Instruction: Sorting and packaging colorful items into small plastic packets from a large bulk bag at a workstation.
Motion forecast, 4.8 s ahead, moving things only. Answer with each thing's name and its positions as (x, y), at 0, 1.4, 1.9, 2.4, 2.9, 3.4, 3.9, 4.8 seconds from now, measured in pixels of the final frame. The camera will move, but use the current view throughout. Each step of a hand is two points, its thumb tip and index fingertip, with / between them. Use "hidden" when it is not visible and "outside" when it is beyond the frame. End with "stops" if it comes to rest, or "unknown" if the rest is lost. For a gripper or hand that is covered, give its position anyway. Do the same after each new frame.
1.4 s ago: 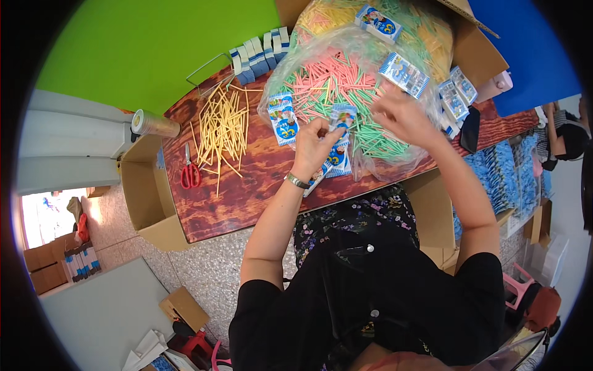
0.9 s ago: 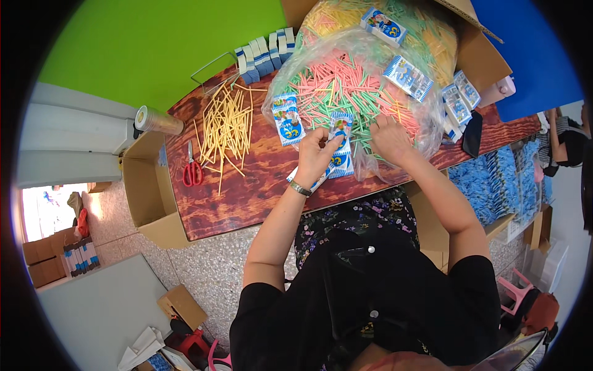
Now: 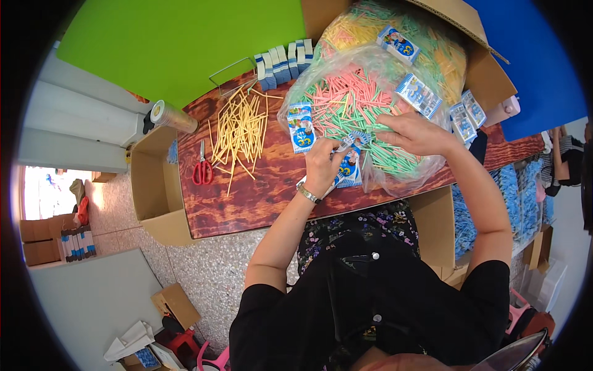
blue and white candy packet: (353, 142) (335, 140) (317, 135) (302, 138) (305, 133) stops
blue and white candy packet: (348, 167) (348, 167) (348, 167) (344, 159) (346, 148) (360, 138) (369, 146) (357, 141)
bunch of colorful candy sticks: (380, 129) (345, 133) hidden hidden hidden hidden hidden hidden
bunch of colorful candy sticks: hidden hidden hidden hidden hidden hidden (413, 148) (380, 132)
left hand: (347, 151)/(339, 148) (336, 143)/(333, 136) (325, 145)/(321, 134) (293, 138)/(294, 137) (341, 146)/(333, 139) (362, 151)/(349, 152) (365, 158)/(353, 160) (356, 151)/(346, 145)
right hand: (381, 137)/(384, 132) (359, 138)/(356, 123) (329, 135)/(313, 107) (344, 148)/(345, 134) (355, 136)/(356, 131) (398, 154)/(398, 146) (407, 159)/(410, 152) (390, 140)/(395, 130)

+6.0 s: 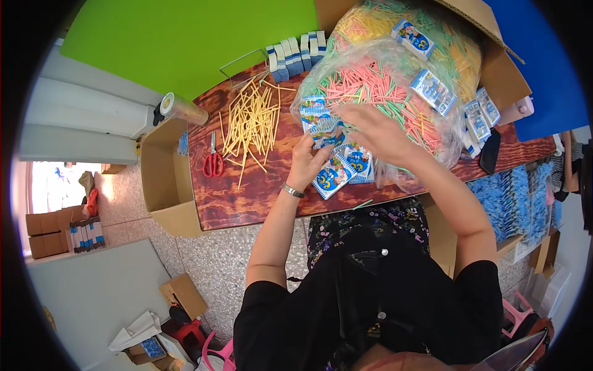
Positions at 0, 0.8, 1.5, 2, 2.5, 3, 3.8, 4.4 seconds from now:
blue and white candy packet: (359, 160) (361, 147) (376, 133) (375, 135) (377, 133) (375, 131) (373, 132) (313, 125)
bunch of colorful candy sticks: hidden hidden hidden (433, 120) (431, 112) (403, 120) (383, 127) hidden
left hand: (330, 145)/(328, 132) (342, 141)/(333, 125) (375, 144)/(361, 147) (373, 146)/(360, 148) (375, 145)/(363, 143) (369, 142)/(359, 137) (368, 140)/(363, 133) (314, 139)/(312, 128)
right hand: (351, 134)/(340, 110) (380, 138)/(375, 132) (434, 142)/(434, 134) (426, 132)/(431, 126) (430, 108)/(423, 115) (404, 130)/(405, 129) (402, 127)/(408, 124) (373, 196)/(372, 192)

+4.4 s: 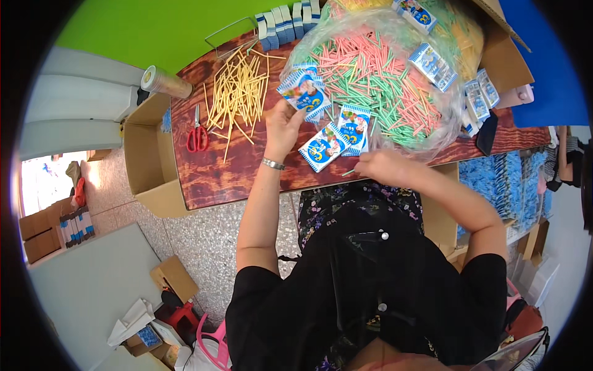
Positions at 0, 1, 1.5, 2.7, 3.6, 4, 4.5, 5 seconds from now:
blue and white candy packet: (353, 127) (360, 121) (385, 125) (367, 111) (364, 106) (359, 100) (373, 84) (303, 113)
bunch of colorful candy sticks: hidden hidden hidden (414, 96) (379, 100) (366, 89) hidden hidden
left hand: (305, 110)/(303, 100) (335, 117)/(327, 100) (372, 132)/(362, 130) (361, 118)/(353, 118) (356, 112)/(355, 102) (359, 110)/(355, 98) (359, 97)/(348, 73) (292, 111)/(289, 114)
right hand: (368, 171)/(366, 168) (372, 115)/(373, 111) (402, 124)/(400, 114) (410, 95)/(405, 103) (389, 111)/(400, 100) (383, 97)/(386, 81) (385, 79)/(381, 72) (362, 122)/(369, 110)

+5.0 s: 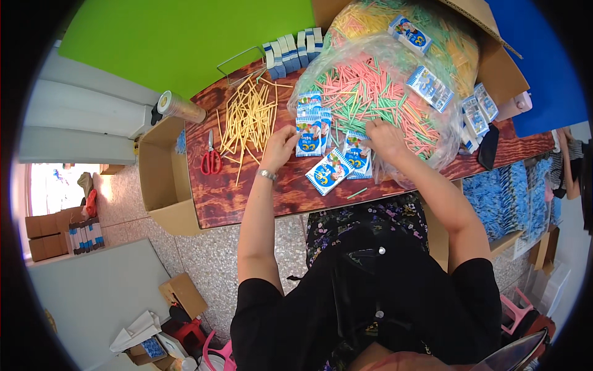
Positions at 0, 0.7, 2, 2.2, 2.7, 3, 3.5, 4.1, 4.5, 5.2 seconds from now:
blue and white candy packet: (358, 155) (371, 149) (371, 132) (371, 127) (364, 132) (369, 133) (367, 122) (325, 133) (308, 138) (310, 139)
bunch of colorful candy sticks: hidden hidden (424, 98) (415, 104) (389, 121) (383, 128) (375, 118) hidden hidden hidden
left hand: (300, 135)/(297, 138) (368, 159)/(357, 160) (371, 144)/(358, 144) (371, 139)/(356, 140) (363, 137)/(355, 135) (360, 139)/(361, 130) (366, 133)/(364, 122) (324, 137)/(326, 129) (307, 145)/(300, 139) (325, 159)/(324, 150)
right hand: (365, 144)/(372, 133) (385, 151)/(385, 143) (422, 102)/(416, 107) (413, 111)/(405, 116) (404, 131)/(408, 123) (404, 131)/(406, 124) (396, 119)/(398, 117) (397, 96)/(397, 94) (386, 128)/(387, 126) (347, 165)/(359, 153)

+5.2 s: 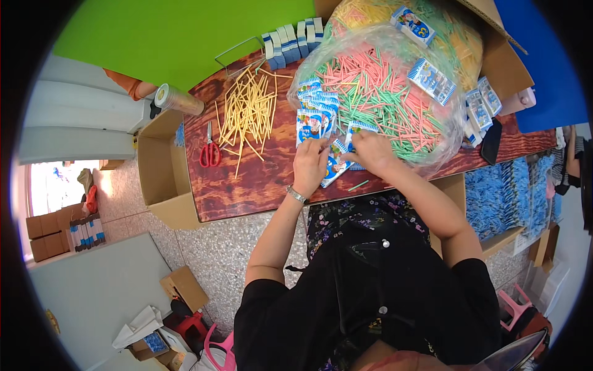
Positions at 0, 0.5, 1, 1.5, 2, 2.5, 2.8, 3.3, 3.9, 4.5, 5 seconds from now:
blue and white candy packet: (359, 139) (361, 146) (366, 136) (389, 143) (381, 130) (383, 120) (414, 127) (388, 124) (379, 129) (380, 122) (387, 104)
bunch of colorful candy sticks: hidden hidden hidden hidden (413, 97) (418, 101) (409, 132) (422, 122) (399, 123) (390, 116) hidden
left hand: (326, 151)/(325, 141) (341, 153)/(338, 141) (354, 146)/(345, 125) (375, 154)/(365, 155) (373, 142)/(361, 145) (374, 131)/(369, 133) (394, 128)/(394, 122) (381, 135)/(368, 135) (366, 132)/(366, 127) (382, 128)/(377, 120) (388, 121)/(383, 101)
right hand: (349, 156)/(361, 145) (366, 140)/(373, 123) (373, 136)/(374, 129) (396, 138)/(395, 130) (409, 108)/(414, 102) (412, 109)/(409, 110) (396, 131)/(390, 134) (414, 129)/(416, 139) (410, 138)/(417, 126) (408, 130)/(408, 108) (406, 112)/(401, 100)

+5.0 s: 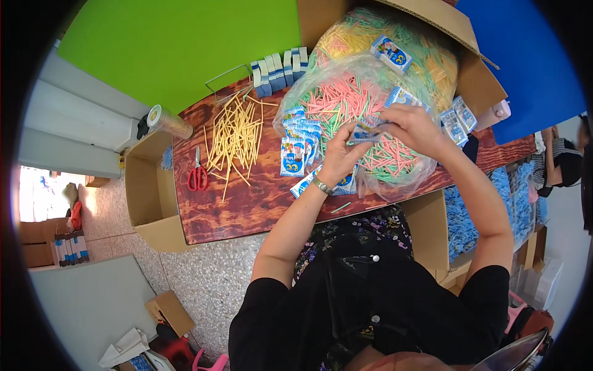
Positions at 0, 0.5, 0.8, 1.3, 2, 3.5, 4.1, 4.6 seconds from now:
blue and white candy packet: (367, 129) (294, 155) stops
blue and white candy packet: (346, 181) (346, 181) (346, 181) (344, 164) (360, 167) (370, 152) (379, 132) (359, 136)
bunch of colorful candy sticks: hidden hidden hidden hidden (412, 140) (400, 131) (397, 147) (401, 130)
left hand: (368, 145)/(364, 126) (283, 156)/(285, 156) (284, 156)/(281, 156) (337, 164)/(332, 151) (359, 172)/(352, 172) (367, 153)/(366, 151) (381, 130)/(386, 129) (361, 142)/(356, 143)
right hand: (384, 136)/(380, 124) (348, 158)/(348, 147) (349, 163)/(355, 150) (359, 154)/(360, 148) (409, 151)/(412, 146) (398, 131)/(394, 136) (390, 147)/(380, 145) (398, 135)/(395, 143)

